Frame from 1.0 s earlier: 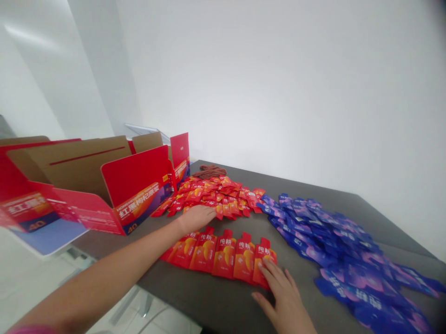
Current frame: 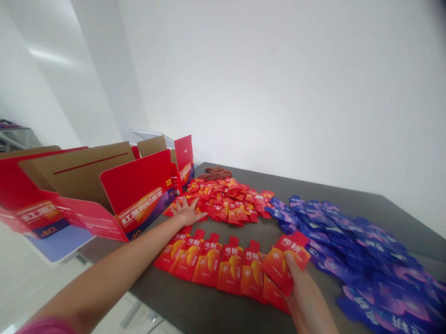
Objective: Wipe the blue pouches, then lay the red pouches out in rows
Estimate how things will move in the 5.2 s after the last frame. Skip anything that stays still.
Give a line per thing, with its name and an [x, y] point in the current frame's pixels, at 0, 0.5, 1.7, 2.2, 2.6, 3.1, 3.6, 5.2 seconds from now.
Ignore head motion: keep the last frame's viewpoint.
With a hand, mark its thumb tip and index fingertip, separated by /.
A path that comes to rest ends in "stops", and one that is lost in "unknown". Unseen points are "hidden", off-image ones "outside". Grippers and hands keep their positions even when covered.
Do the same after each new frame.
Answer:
red pouch: [169, 253] [169, 253] [169, 253] [169, 253] [155, 241] [162, 229] [152, 229] [152, 229]
red pouch: [187, 257] [187, 257] [187, 257] [187, 257] [177, 244] [180, 235] [172, 233] [172, 233]
red pouch: [208, 262] [208, 262] [208, 262] [208, 262] [187, 259] [191, 242] [187, 236] [187, 236]
red pouch: [230, 267] [230, 267] [230, 267] [230, 267] [230, 267] [230, 267] [208, 256] [202, 247]
red pouch: [252, 273] [252, 273] [252, 273] [252, 273] [252, 273] [223, 266] [224, 260] [218, 255]
red pouch: [275, 291] [275, 291] [275, 291] [275, 291] [275, 291] [237, 267] [238, 258] [236, 257]
red pouch: [285, 261] [284, 263] [230, 287] [275, 276] [274, 275] [261, 259] [259, 256] [255, 264]
left hand: [207, 214]/[195, 200] [214, 202]/[207, 189] [229, 270]/[226, 275] [163, 231]/[160, 234] [181, 261]/[185, 243] [184, 246]/[189, 231] [210, 280]/[219, 261] unknown
right hand: [284, 251]/[270, 250] [286, 255]/[274, 252] [232, 292]/[226, 303] [274, 293]/[263, 293] [267, 301]/[262, 271] [241, 285]/[235, 263] [243, 278]/[235, 261] [261, 254]/[260, 240]

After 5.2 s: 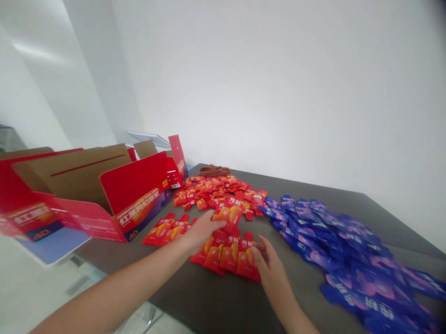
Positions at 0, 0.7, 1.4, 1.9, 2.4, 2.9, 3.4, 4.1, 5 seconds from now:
red pouch: [171, 234] [171, 234] [171, 234] [171, 234] [171, 234] [171, 234] [171, 234] [178, 226] [179, 227]
red pouch: [203, 250] [203, 250] [203, 250] [203, 250] [203, 250] [203, 250] [203, 250] [203, 250] [202, 233]
red pouch: [215, 253] [215, 253] [215, 253] [215, 253] [215, 253] [215, 253] [215, 253] [216, 248] [214, 241]
red pouch: [231, 252] [231, 252] [231, 252] [231, 252] [231, 252] [231, 252] [231, 252] [233, 247] [233, 241]
red pouch: [248, 258] [248, 260] [248, 260] [248, 260] [248, 260] [248, 260] [248, 260] [250, 259] [248, 241]
red pouch: hidden [148, 282] [123, 262] [158, 234] [141, 266] [151, 240] [136, 261] [135, 258] [135, 258]
red pouch: hidden [193, 286] [157, 272] [178, 238] [163, 272] [184, 278] [173, 278] [157, 280] [157, 280]
right hand: [253, 248]/[253, 236] [202, 284]/[204, 276] [171, 268]/[175, 263] [187, 236]/[191, 236] [172, 271]/[178, 265] [192, 276]/[198, 273] unknown

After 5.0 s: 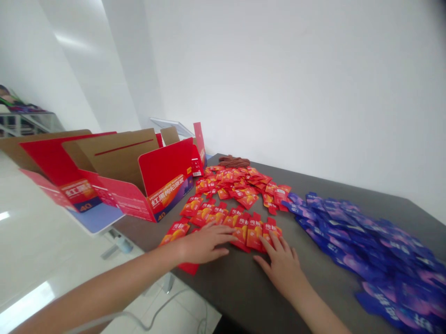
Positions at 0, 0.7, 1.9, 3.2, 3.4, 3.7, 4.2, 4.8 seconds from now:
red pouch: [271, 235] [275, 236] [278, 243] stops
red pouch: [190, 264] [190, 264] [191, 248] stops
red pouch: hidden hidden hidden hidden hidden [244, 192] [260, 231] [215, 245]
red pouch: hidden hidden hidden [251, 196] [251, 194] [252, 191] [270, 246] [263, 296]
left hand: [225, 250]/[238, 239] [233, 237]/[235, 229] [178, 251]/[185, 230] [245, 205]/[246, 198] [245, 203]/[245, 199] [243, 197]/[243, 192] [238, 238]/[248, 233] [202, 240]/[211, 241]
right hand: [258, 255]/[261, 238] [263, 250]/[263, 238] [186, 295]/[189, 256] [282, 232]/[275, 231] [283, 232]/[276, 231] [283, 231]/[277, 230] [284, 229]/[261, 229] [267, 267]/[258, 264]

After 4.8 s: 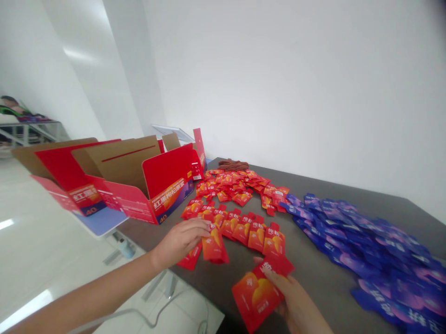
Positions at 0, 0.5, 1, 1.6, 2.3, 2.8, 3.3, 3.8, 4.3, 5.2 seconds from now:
red pouch: [191, 257] [191, 257] [188, 248] [187, 247] stops
red pouch: [214, 244] [203, 262] [203, 259] [203, 256] stops
red pouch: [260, 292] [227, 277] [225, 263] stops
red pouch: hidden hidden hidden hidden hidden hidden hidden hidden [202, 176] [300, 281]
left hand: [202, 240]/[210, 240] [197, 249]/[209, 254] [180, 258]/[192, 244] [179, 261]/[191, 243] [183, 243]/[191, 228] [189, 224]/[192, 216] [209, 195]/[206, 185] [211, 192]/[209, 188] [202, 179]/[198, 174] [257, 311]/[283, 295]
right hand: [263, 264]/[256, 262] [223, 251]/[225, 249] [206, 297]/[202, 268] unknown

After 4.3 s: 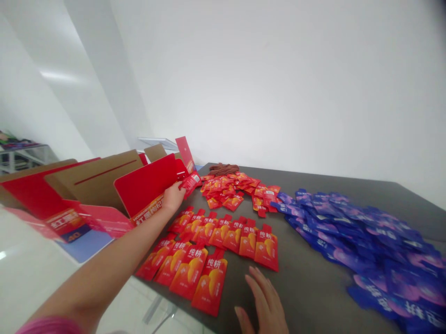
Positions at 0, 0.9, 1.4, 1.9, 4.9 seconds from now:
red pouch: [189, 186] [281, 298] [237, 291] [223, 292] [223, 292]
red pouch: hidden [303, 333] [298, 331] [274, 332] [253, 312]
red pouch: hidden [337, 333] [333, 333] outside [230, 317]
left hand: [189, 188]/[185, 184] [245, 330]/[270, 308] [243, 333]/[242, 295] outside/[269, 311] [217, 315]/[227, 322]
right hand: [241, 305]/[246, 278] [334, 307]/[310, 294] [331, 306]/[307, 295] [310, 318]/[291, 295] unknown

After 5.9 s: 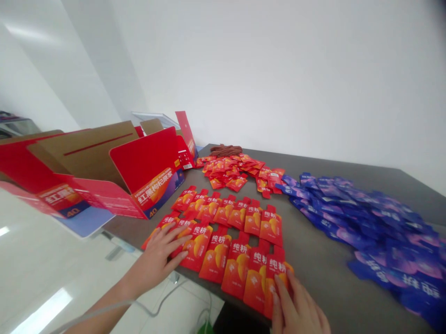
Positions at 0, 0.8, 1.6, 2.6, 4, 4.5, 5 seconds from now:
red pouch: [196, 205] [196, 205] [196, 205] [196, 205] [196, 205] [201, 196] [199, 201]
red pouch: [253, 219] [253, 219] [253, 219] [253, 219] [253, 219] [254, 209] [255, 208]
red pouch: [271, 226] [271, 226] [271, 226] [271, 226] [271, 226] [273, 213] [275, 213]
red pouch: [159, 231] [159, 233] [167, 226] [165, 229] [171, 247] stops
red pouch: [179, 237] [177, 237] [181, 236] [182, 237] [185, 248] stops
red pouch: [256, 279] [250, 273] [242, 269] [242, 265] stops
red pouch: hidden [268, 278] [261, 274] [260, 268] [261, 273] stops
left hand: [184, 253]/[192, 238] [203, 281]/[219, 264] [182, 244]/[182, 230] [189, 255]/[194, 236] [193, 216]/[197, 203] [220, 211]/[225, 204] [230, 222]/[236, 213]

